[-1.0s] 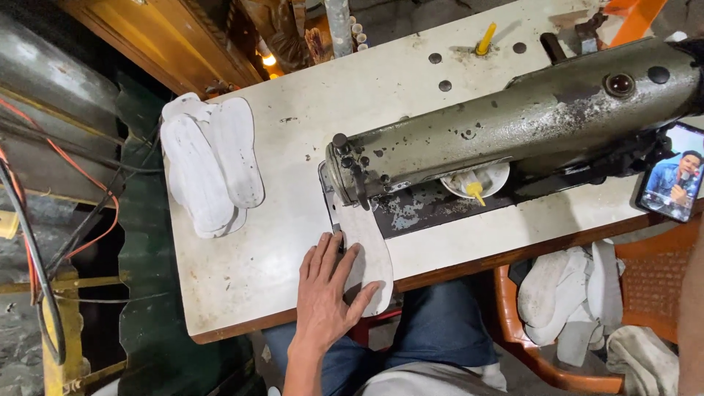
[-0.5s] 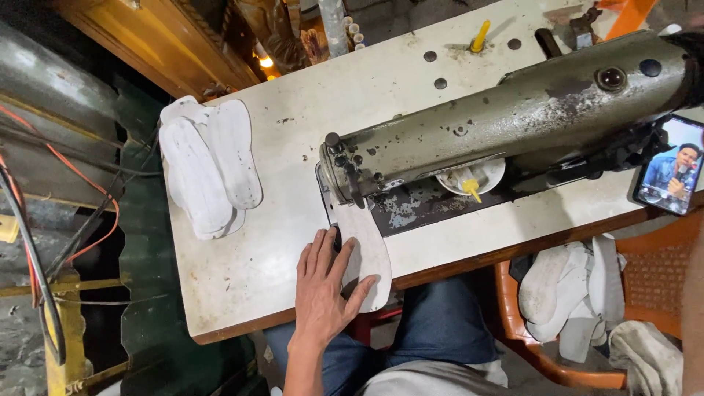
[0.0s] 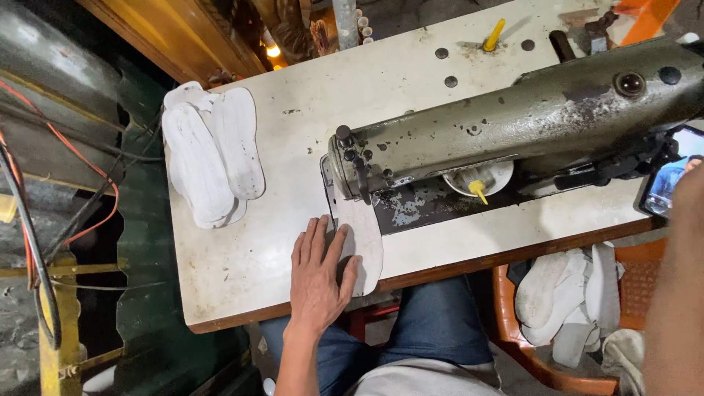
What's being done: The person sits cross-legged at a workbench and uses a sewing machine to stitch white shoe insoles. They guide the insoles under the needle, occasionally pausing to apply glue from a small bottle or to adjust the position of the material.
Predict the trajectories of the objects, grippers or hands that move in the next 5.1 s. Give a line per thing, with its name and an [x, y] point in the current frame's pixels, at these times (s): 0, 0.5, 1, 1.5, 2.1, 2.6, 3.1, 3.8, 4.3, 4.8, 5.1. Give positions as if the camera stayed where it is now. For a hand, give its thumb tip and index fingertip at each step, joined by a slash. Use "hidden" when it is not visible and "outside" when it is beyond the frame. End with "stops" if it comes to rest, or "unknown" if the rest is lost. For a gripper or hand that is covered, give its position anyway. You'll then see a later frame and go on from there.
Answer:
white shoe insole: [357, 229] [361, 225] [358, 223] [353, 224] [353, 225] [354, 222] [355, 220] [336, 214] [339, 211] [341, 210] [317, 193]
left hand: [356, 258]/[345, 226] [353, 248]/[342, 221] [353, 244]/[337, 215] [352, 247]/[337, 218] [353, 247]/[337, 220] [354, 248]/[338, 219] [348, 245]/[337, 216] [324, 201]/[326, 181] [332, 195]/[328, 166] [331, 192]/[319, 162] [325, 195]/[313, 171]
right hand: [634, 254]/[626, 230] [388, 260]/[386, 238] [377, 253]/[377, 227] [376, 254]/[377, 228] [379, 255]/[375, 225] [377, 251]/[375, 222] [377, 251]/[377, 218] [376, 249]/[372, 218] [369, 253]/[369, 217] stops

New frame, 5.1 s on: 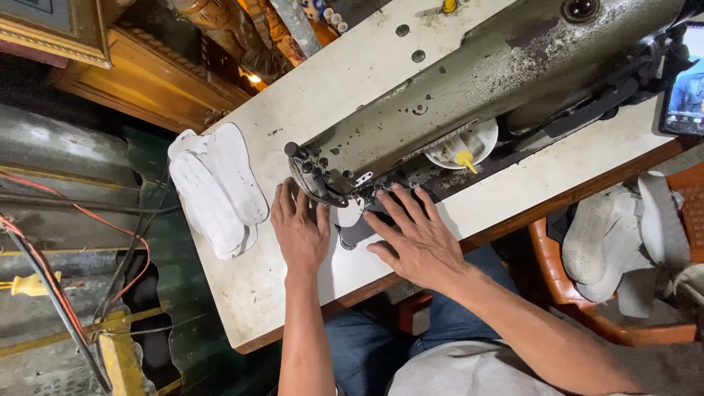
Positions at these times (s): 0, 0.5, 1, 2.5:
white shoe insole: [313, 201] [304, 208] [312, 224] [354, 242]
left hand: [321, 202]/[305, 182] [321, 221]/[299, 207] [326, 251]/[306, 236] [393, 305]/[379, 288]

